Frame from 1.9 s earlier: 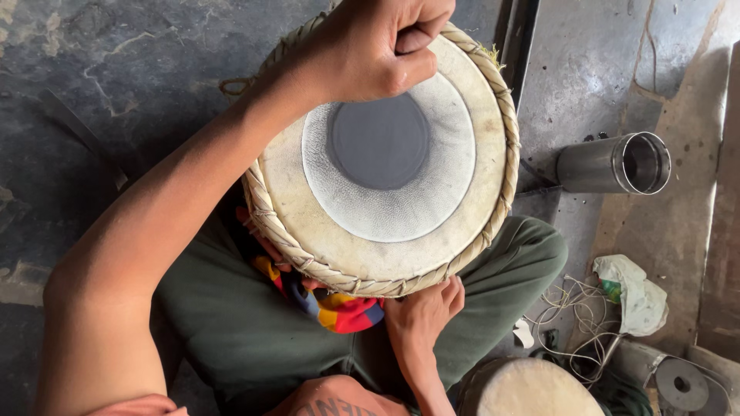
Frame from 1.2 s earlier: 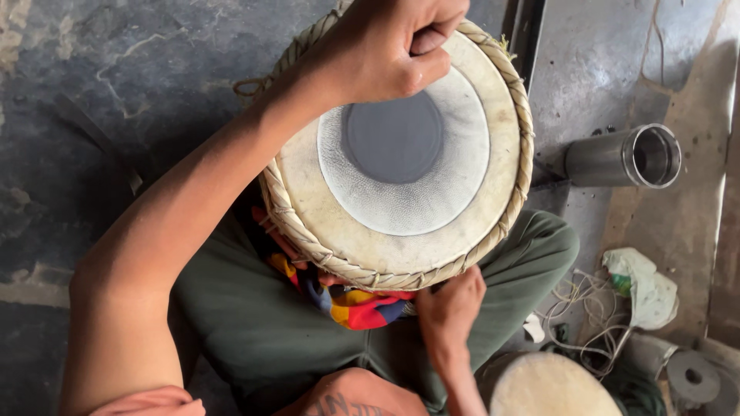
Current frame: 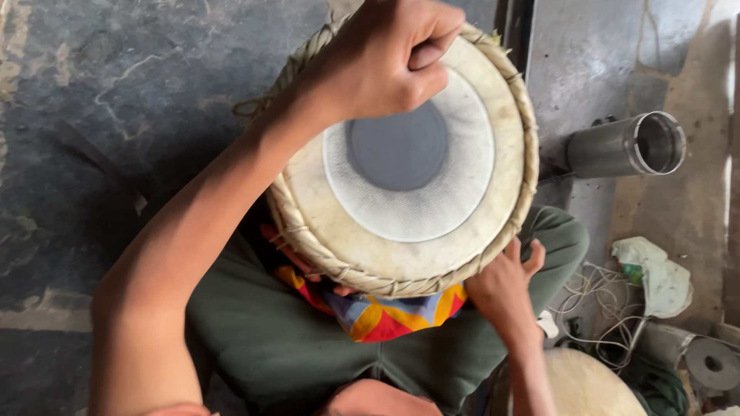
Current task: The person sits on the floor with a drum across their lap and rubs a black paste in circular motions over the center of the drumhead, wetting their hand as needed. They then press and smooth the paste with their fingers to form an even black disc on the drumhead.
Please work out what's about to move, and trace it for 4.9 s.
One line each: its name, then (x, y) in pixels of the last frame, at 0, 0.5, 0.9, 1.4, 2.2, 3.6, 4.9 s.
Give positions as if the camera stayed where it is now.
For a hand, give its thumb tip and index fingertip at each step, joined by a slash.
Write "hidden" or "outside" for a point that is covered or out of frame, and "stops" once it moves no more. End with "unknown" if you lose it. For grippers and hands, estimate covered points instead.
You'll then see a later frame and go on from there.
laced drum with black center disc: (398, 146) (396, 142) (396, 142) (397, 136) (405, 164) (403, 150) (403, 150)
smooth black polishing stone: hidden hidden (383, 215) (423, 121) hidden (335, 86) (563, 292)
left hand: (433, 65)/(404, 54) (423, 144)/(395, 154) (256, 247)/(269, 200) (340, 94)/(317, 18) (238, 47)/(238, 35) (328, 95)/(343, 37) (467, 279)/(466, 159)
right hand: (477, 266)/(471, 249) (474, 228)/(497, 160) (347, 202)/(357, 152) (480, 7)/(447, 44) outside (388, 168)/(427, 102) (703, 326)/(652, 271)

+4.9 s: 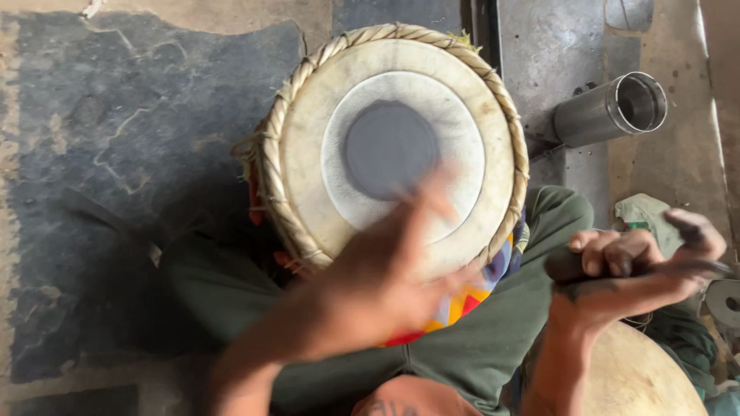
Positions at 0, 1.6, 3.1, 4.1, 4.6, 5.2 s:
laced drum with black center disc: (392, 154) (401, 159) (396, 168) stops
smooth black polishing stone: (571, 266) hidden hidden hidden hidden (570, 104)
left hand: (476, 271)/(456, 158) (336, 117)/(305, 58) (346, 138)/(309, 63) (350, 131)/(310, 70) (331, 114)/(305, 78) (345, 127)/(309, 68)
right hand: (709, 276)/(653, 231) (455, 0)/(450, 5) (343, 164)/(350, 148) (352, 208)/(366, 180) (375, 18)/(386, 21) (642, 39)/(594, 39)

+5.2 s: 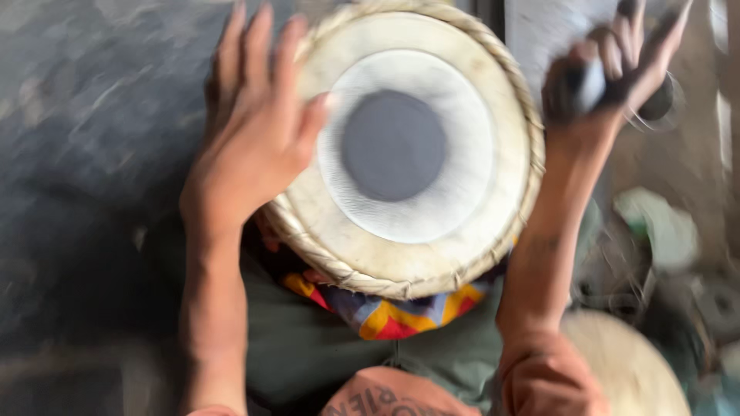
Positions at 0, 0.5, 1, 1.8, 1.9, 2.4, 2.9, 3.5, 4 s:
laced drum with black center disc: (395, 147) (373, 143) (363, 138) (384, 146) (380, 144) (395, 130) (408, 127) (401, 133) (411, 124)
smooth black polishing stone: (576, 88) (522, 123) (518, 128) (443, 102) hidden hidden hidden hidden hidden
left hand: (338, 103)/(300, 35) (473, 202)/(471, 94) (456, 202)/(461, 143) (325, 231)/(252, 198) (333, 238)/(276, 197) (364, 234)/(284, 191) (379, 234)/(313, 199) (371, 234)/(304, 213) (379, 236)/(315, 224)
right hand: (658, 20)/(608, 17) (557, 34)/(517, 59) (549, 35)/(510, 53) (416, 28)/(408, 5) (360, 99)/(344, 78) unknown

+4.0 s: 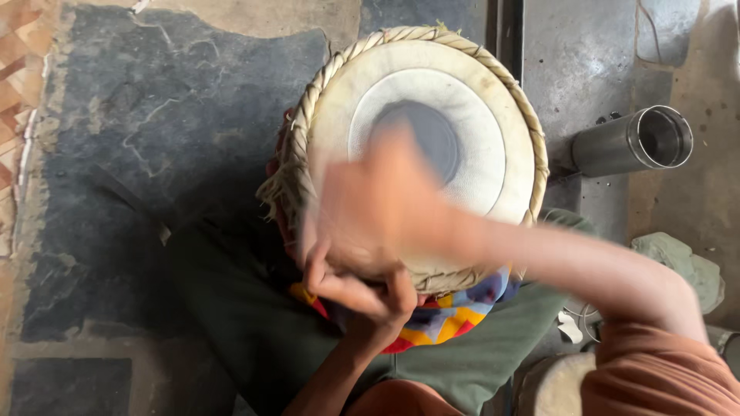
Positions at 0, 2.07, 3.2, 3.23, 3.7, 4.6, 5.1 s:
laced drum with black center disc: (414, 153) (399, 170) (401, 170) (401, 169) (396, 173) (396, 178) (392, 178)
left hand: (380, 252)/(321, 235) (371, 272)/(311, 262) (388, 258)/(320, 226) (394, 256)/(323, 223) (404, 262)/(384, 232) (363, 139)/(356, 131) unknown

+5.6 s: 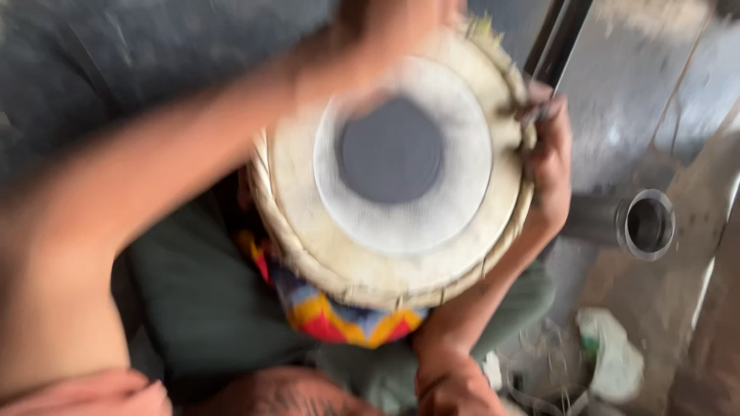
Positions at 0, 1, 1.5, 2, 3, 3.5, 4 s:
laced drum with black center disc: (392, 153) (387, 151) (391, 138) (390, 139) (389, 140) (394, 130) (395, 137)
left hand: (476, 34)/(483, 29) (504, 192)/(504, 192) unknown
right hand: (524, 144)/(517, 116) (523, 146)/(515, 123) (524, 147)/(519, 121) (517, 154)/(512, 133) (535, 147)/(524, 117) (532, 160)/(524, 135) (530, 161)/(521, 140)

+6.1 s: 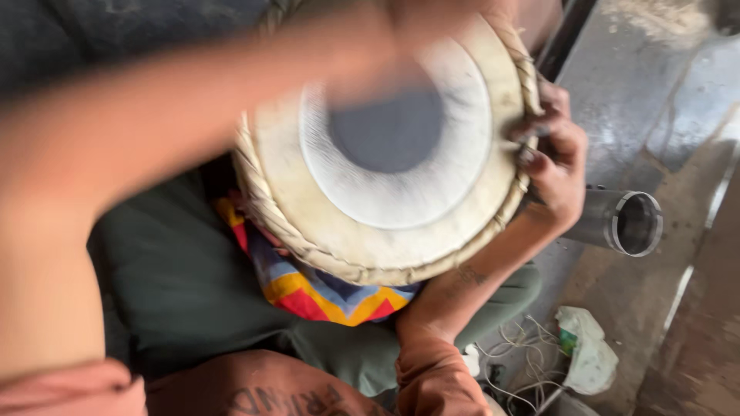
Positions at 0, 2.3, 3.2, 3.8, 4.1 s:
laced drum with black center disc: (386, 121) (398, 128) (398, 110) (412, 136) (413, 146)
smooth black polishing stone: hidden hidden (350, 197) (551, 127) (513, 98)
left hand: (452, 26)/(417, 42) outside (296, 3)/outside (214, 64)/(225, 46) (298, 61)/outside
right hand: (524, 158)/(515, 135) (519, 170)/(520, 154) (325, 196)/(377, 143) (523, 133)/(616, 84) (520, 80)/(549, 62)

